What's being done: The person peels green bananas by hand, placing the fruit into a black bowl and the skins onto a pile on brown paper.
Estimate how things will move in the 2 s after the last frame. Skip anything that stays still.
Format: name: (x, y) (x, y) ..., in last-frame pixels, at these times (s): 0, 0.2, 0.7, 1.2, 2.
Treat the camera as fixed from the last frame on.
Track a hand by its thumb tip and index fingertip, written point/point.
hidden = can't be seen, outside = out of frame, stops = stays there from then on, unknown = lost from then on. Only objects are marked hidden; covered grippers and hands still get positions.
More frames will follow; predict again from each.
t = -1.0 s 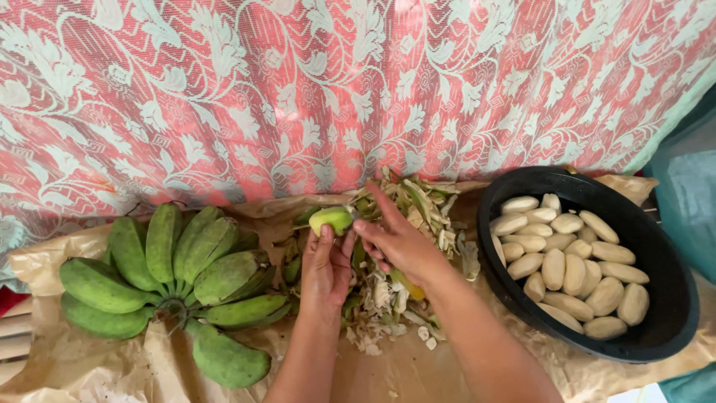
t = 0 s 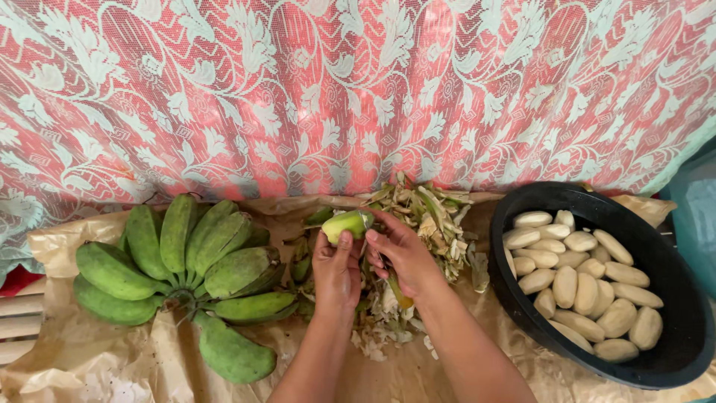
partly peeled green banana: (347, 225) (342, 226) (349, 234) (334, 226) (325, 223)
left hand: (345, 234)/(344, 220) (332, 232)/(339, 218) (327, 231)/(348, 216) (318, 228)/(328, 216) (313, 224)/(320, 218)
right hand: (369, 233)/(362, 212) (367, 232)/(361, 215) (375, 222)/(364, 215) (366, 235)/(369, 201) (348, 243)/(342, 220)

